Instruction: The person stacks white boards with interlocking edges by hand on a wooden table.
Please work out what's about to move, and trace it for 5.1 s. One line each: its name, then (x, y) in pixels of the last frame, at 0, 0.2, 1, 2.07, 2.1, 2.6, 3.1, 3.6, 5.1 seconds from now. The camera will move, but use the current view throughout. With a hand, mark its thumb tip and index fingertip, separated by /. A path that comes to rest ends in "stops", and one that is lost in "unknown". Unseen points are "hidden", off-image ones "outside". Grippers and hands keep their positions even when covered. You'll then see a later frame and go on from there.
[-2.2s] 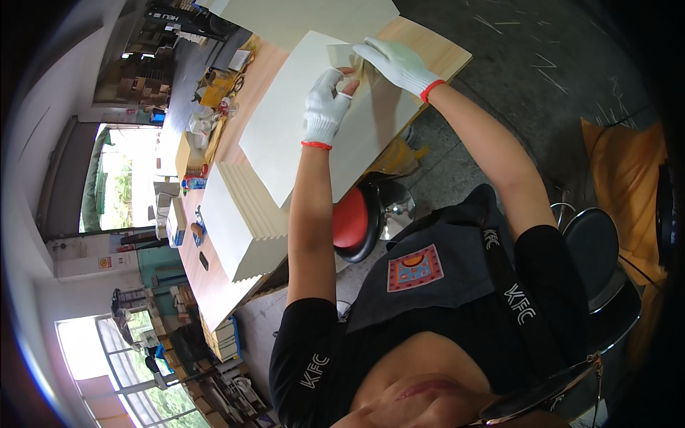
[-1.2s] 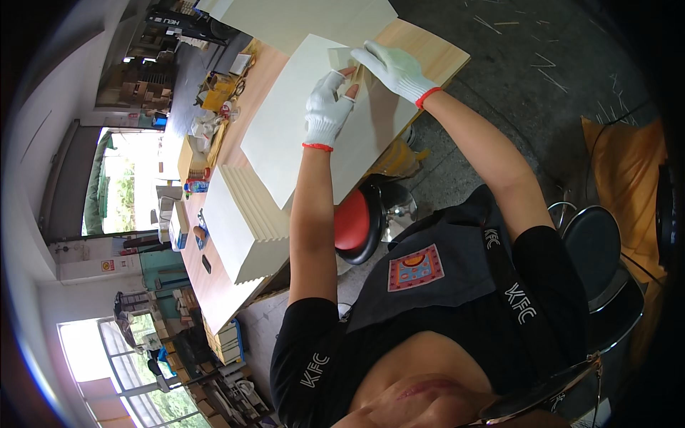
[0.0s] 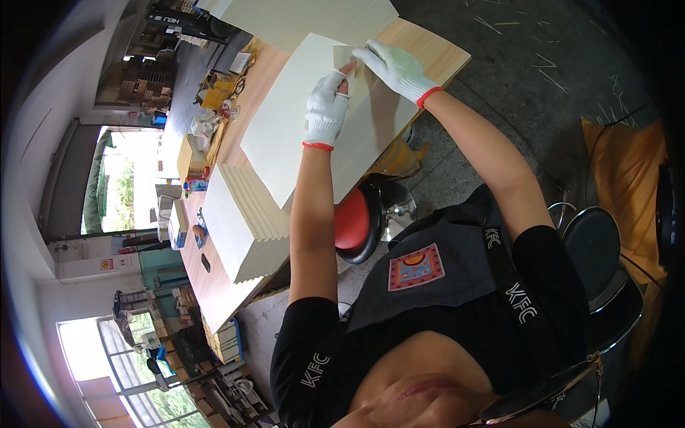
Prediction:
bundle of white sheets: (292, 118) (293, 118) (293, 118) (292, 118) (292, 117) (292, 116) (293, 117) (297, 115) (198, 183)
left hand: (347, 82)/(350, 71) (357, 87)/(352, 74) (359, 88)/(352, 72) (352, 85)/(350, 73) (351, 86)/(349, 73) (358, 87)/(353, 73) (361, 89)/(353, 77) (355, 100)/(359, 70) (159, 223)/(158, 211)
right hand: (360, 55)/(365, 54) (362, 54)/(366, 51) (359, 54)/(370, 57) (359, 55)/(369, 59) (359, 56)/(369, 60) (360, 55)/(371, 57) (362, 53)/(373, 58) (386, 40)/(398, 49) (304, 203)/(281, 165)

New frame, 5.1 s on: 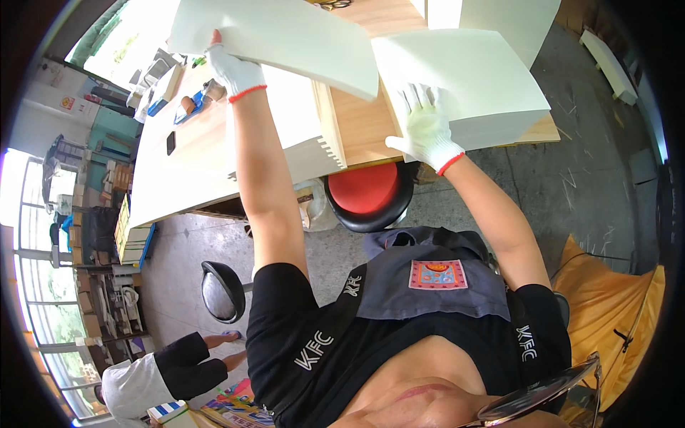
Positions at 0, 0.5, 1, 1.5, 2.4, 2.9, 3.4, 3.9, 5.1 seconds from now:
bundle of white sheets: (280, 37) (219, 51) (250, 94) (268, 102) (270, 104) (273, 97) stops
left hand: (213, 34)/(218, 23) (178, 45)/(176, 28) (210, 122)/(190, 114) (244, 169)/(236, 150) (240, 171)/(237, 159) (232, 155)/(220, 127) (471, 102)/(482, 80) (492, 111)/(497, 89) (502, 97)/(504, 80)
right hand: (390, 139)/(401, 89) (338, 48)/(304, 21) (288, 59)/(288, 54) (320, 140)/(317, 124) (321, 140)/(322, 131) (355, 187)/(339, 161) (546, 98)/(544, 111) (524, 97)/(530, 103) (537, 84)/(526, 83)

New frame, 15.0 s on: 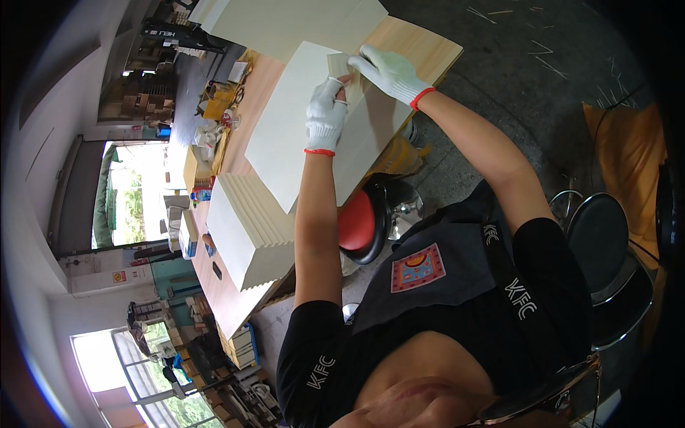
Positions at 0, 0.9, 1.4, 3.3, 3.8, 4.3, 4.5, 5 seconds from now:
bundle of white sheets: (292, 122) (294, 120) (299, 122) (181, 240) (209, 235) (233, 231) stops
left hand: (350, 91)/(347, 78) (356, 97)/(349, 81) (344, 110)/(331, 78) (163, 257)/(157, 241) (195, 274)/(180, 272) (252, 274)/(242, 266) stops
right hand: (353, 62)/(366, 63) (355, 61)/(367, 63) (370, 125)/(348, 94) (214, 225)/(183, 222) (197, 212)/(191, 197) (255, 228)/(253, 206) (268, 242)/(268, 225) (265, 238)/(266, 228)

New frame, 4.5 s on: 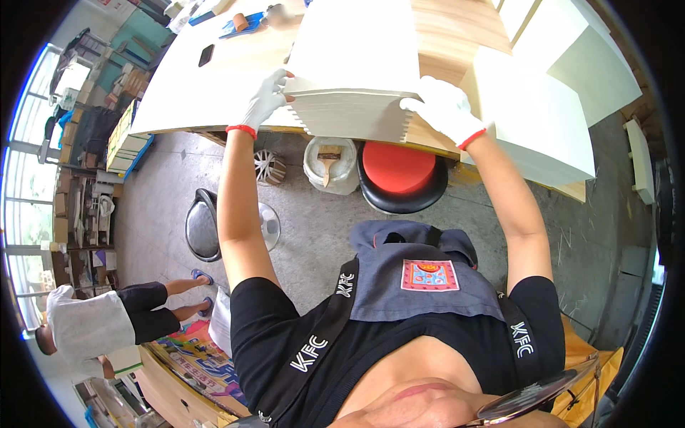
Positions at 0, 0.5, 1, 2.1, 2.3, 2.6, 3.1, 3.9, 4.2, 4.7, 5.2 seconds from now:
left hand: (292, 100)/(291, 78) (293, 101)/(293, 80) (290, 101)/(291, 82) (289, 101)/(290, 82) (286, 101)/(287, 81) (266, 92)/(269, 65) (524, 121)/(537, 115) (560, 140)/(565, 138) (561, 148)/(565, 136) (558, 148)/(565, 139) (564, 145)/(571, 137)
right hand: (401, 104)/(413, 92) (407, 98)/(408, 91) (409, 97)/(407, 93) (411, 97)/(404, 95) (407, 100)/(400, 96) (434, 137)/(435, 100) (593, 169)/(588, 176) (590, 144)/(576, 147) (591, 150)/(579, 145) stops

